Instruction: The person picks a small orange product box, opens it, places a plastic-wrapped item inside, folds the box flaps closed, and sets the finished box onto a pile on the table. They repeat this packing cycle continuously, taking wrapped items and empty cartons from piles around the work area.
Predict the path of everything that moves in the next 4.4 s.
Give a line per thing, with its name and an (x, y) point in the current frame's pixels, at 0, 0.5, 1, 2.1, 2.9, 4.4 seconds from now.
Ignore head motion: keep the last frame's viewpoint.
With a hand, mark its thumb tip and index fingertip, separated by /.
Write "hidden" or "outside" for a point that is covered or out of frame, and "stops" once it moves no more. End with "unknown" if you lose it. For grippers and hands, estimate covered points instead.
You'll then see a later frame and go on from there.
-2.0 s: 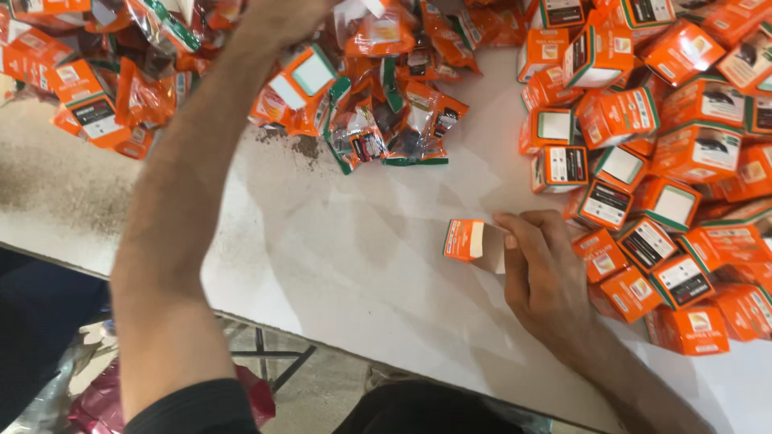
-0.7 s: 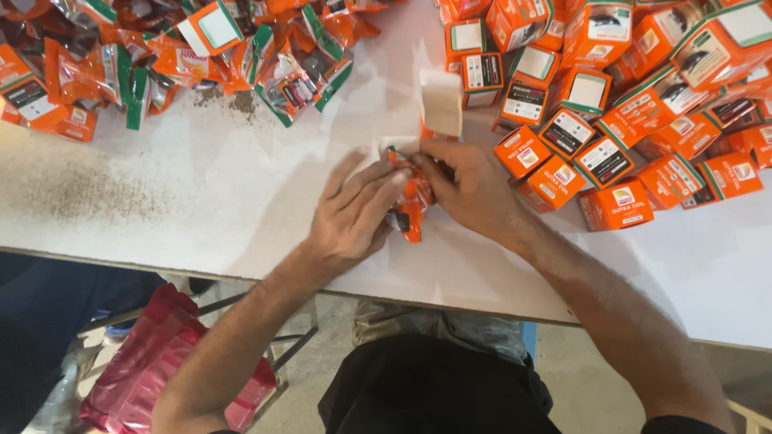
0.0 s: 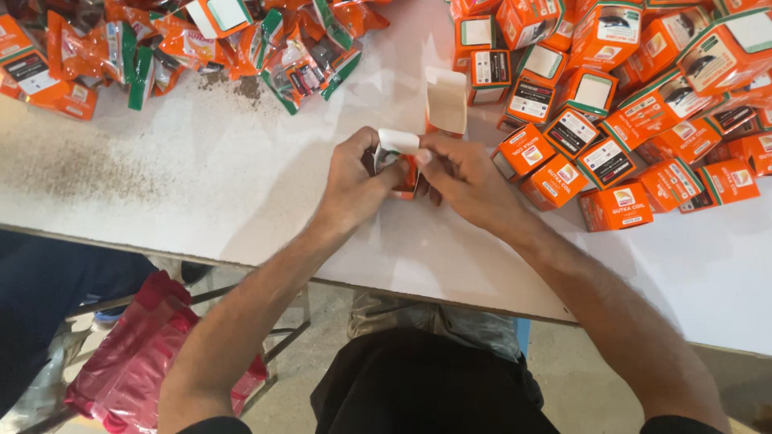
orange product box: (399, 166) (412, 184) (417, 191) (415, 194) hidden hidden
orange product box: (445, 108) (445, 108) (445, 108) (445, 108) (408, 147) (387, 158)
orange and green plastic packet: (399, 172) (412, 195) hidden hidden hidden hidden
orange and green plastic packet: (294, 76) (294, 76) (294, 76) (294, 76) (294, 76) (394, 168)
left hand: (405, 165)/(398, 155) (401, 174)/(403, 176) (414, 218)/(415, 187) (404, 220)/(404, 209) (335, 118)/(318, 58) (379, 157)/(395, 142)
right hand: (418, 159)/(405, 159) (413, 175)/(412, 161) (429, 179)/(419, 167) (417, 216)/(401, 166) (409, 184)/(425, 128) (409, 196)/(402, 160)

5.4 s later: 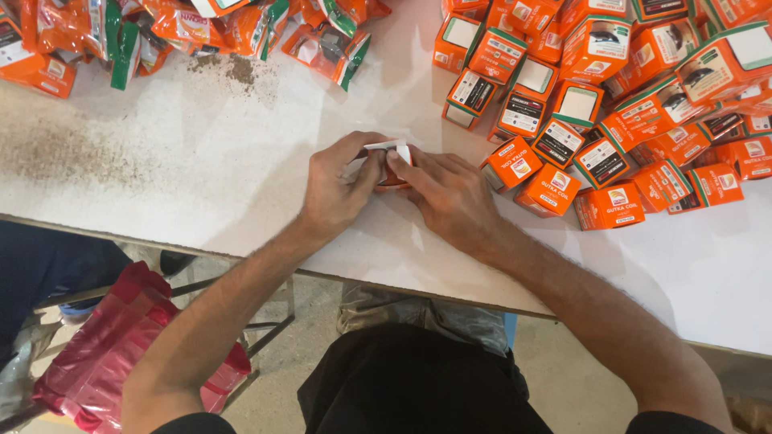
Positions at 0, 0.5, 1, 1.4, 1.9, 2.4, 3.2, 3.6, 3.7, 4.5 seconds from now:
orange product box: (388, 165) (401, 170) (402, 173) (401, 161) (399, 167) hidden hidden hidden hidden hidden
orange product box: (217, 6) (217, 6) (217, 6) (217, 6) (217, 6) (279, 14) (401, 150) (403, 152) (403, 152) (398, 147)
orange and green plastic packet: (327, 52) (327, 52) (327, 52) (327, 52) (327, 52) (327, 52) (332, 90) (398, 156) (401, 155) (395, 152)
left hand: (375, 158)/(388, 140) (398, 192)/(399, 171) (381, 195)/(389, 181) (385, 201)/(392, 183) (376, 196)/(380, 161) (254, 24)/(263, 12) (341, 120)/(336, 87) (388, 184)/(397, 143) (395, 180)/(398, 143) (381, 144)/(403, 131)
right hand: (403, 195)/(396, 155) (404, 191)/(425, 150) (409, 190)/(413, 153) (409, 187)/(405, 167) (410, 197)/(403, 186) (393, 168)/(414, 94) (401, 188)/(410, 141) (406, 189)/(412, 146) (404, 190)/(411, 145) (412, 183)/(407, 141)

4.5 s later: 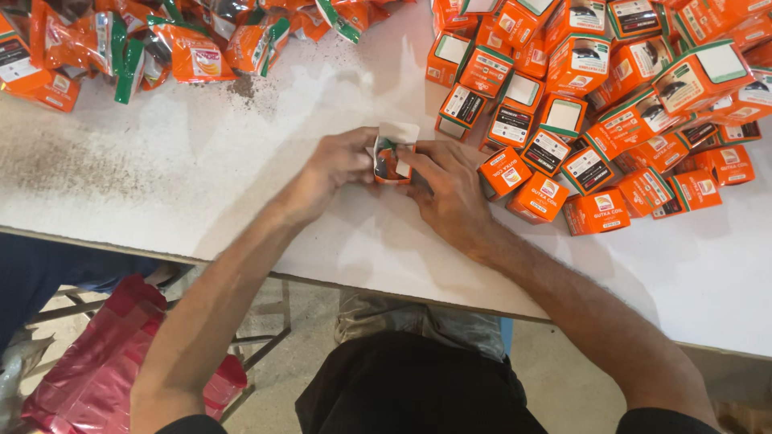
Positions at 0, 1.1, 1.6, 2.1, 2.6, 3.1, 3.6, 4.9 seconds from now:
orange product box: (393, 158) (404, 160) (514, 33) hidden hidden hidden hidden hidden
orange and green plastic packet: (256, 47) (256, 47) (256, 47) (256, 47) (272, 49) (299, 122) (403, 170) (395, 169)
left hand: (377, 155)/(398, 143) (396, 177)/(394, 165) (361, 87)/(362, 46) unknown
right hand: (407, 193)/(402, 152) (410, 188)/(411, 154) (491, 93)/(539, 25) (427, 150)/(476, 76) (371, 192)/(399, 146) (399, 201)/(410, 147) (408, 198)/(410, 149) (407, 195)/(408, 168)

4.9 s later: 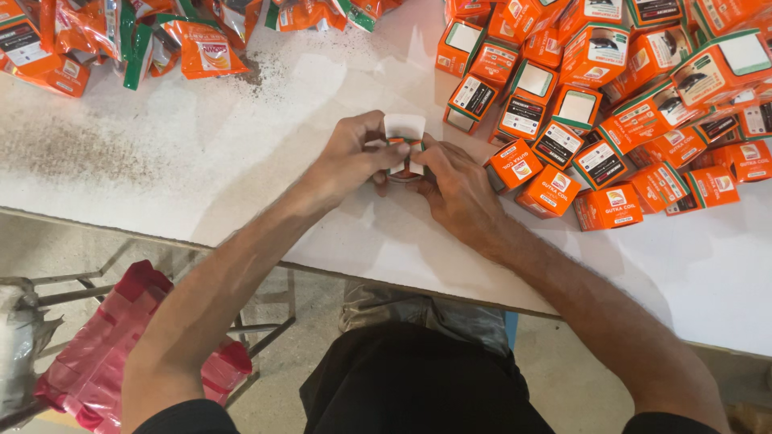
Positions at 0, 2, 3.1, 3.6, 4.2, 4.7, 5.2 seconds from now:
orange product box: hidden (467, 28) (414, 155) (413, 145) (409, 157) (406, 141) (400, 146)
orange and green plastic packet: (205, 49) (205, 49) (410, 152) (415, 149) (408, 155) (404, 153) (398, 155)
left hand: (405, 146)/(408, 143) outside/(431, 10) (392, 169)/(412, 136) (434, 164)/(397, 137) (393, 154)/(388, 147) (399, 151)/(398, 134) (408, 152)/(408, 137)
right hand: (414, 187)/(416, 159) (439, 139)/(497, 74) (412, 182)/(416, 149) (410, 176)/(412, 138) (396, 183)/(413, 138) (392, 182)/(416, 138) (402, 184)/(418, 131)

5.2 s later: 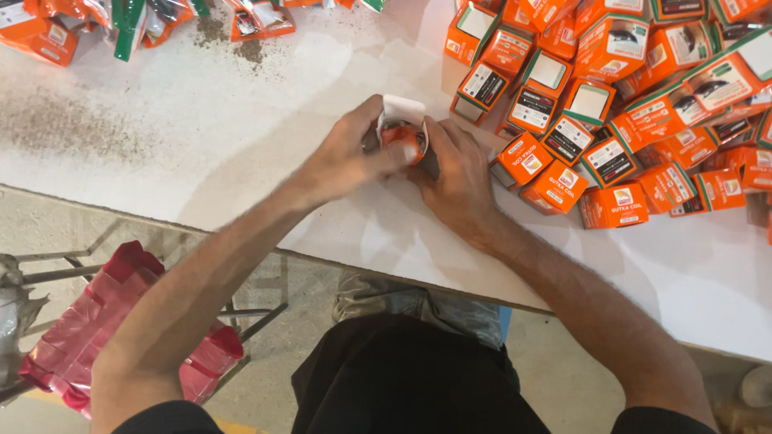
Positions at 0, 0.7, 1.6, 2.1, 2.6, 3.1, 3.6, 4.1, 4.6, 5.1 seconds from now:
orange product box: (402, 134) (401, 134) (404, 141) (474, 58) hidden hidden hidden hidden hidden hidden
orange product box: hidden hidden hidden hidden (415, 80) (409, 134) (413, 127) (399, 127) (399, 122) (403, 138)
orange and green plastic packet: (259, 18) (259, 18) (259, 18) (259, 18) (259, 18) (285, 52) (418, 136) (408, 137) (402, 132) hidden
left hand: (410, 140)/(410, 124) (389, 127)/(404, 122) (400, 156)/(401, 147) (350, 52)/(344, 16) (380, 49)/(389, 49) (285, 70)/(284, 45) (395, 162)/(413, 123) (407, 132)/(407, 117) (391, 130)/(405, 113) (396, 142)/(414, 116)
right hand: (401, 173)/(421, 118) (417, 174)/(410, 133) (413, 170)/(427, 135) (469, 96)/(492, 59) (411, 136)/(455, 62) (398, 162)/(418, 111) (410, 164)/(419, 118) (404, 168)/(417, 116) (413, 167)/(406, 125) (412, 165)/(424, 134)

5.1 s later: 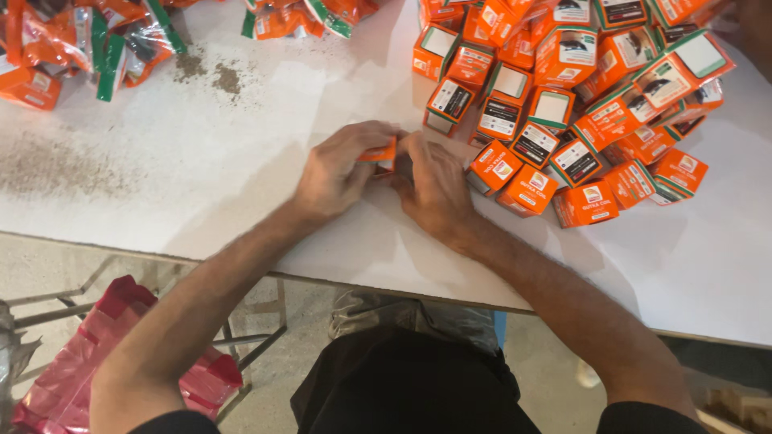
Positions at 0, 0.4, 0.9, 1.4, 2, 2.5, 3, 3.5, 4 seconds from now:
orange product box: (381, 156) (386, 154) (504, 15) hidden hidden hidden hidden hidden hidden
orange product box: hidden hidden hidden (432, 40) (383, 146) (385, 151) (390, 154) (373, 140) (378, 150)
orange and green plastic packet: hidden hidden hidden hidden (312, 46) (340, 135) (389, 151) (375, 151) (378, 156)
left hand: (374, 160)/(389, 134) (381, 172)/(379, 159) unknown
right hand: (393, 181)/(401, 150) (395, 180)/(404, 143) (465, 79)/(522, 7) (412, 135)/(472, 58) (375, 182)/(395, 122) (379, 185)/(394, 135) (383, 184)/(391, 131) (386, 182)/(386, 133) (387, 182)/(388, 148)

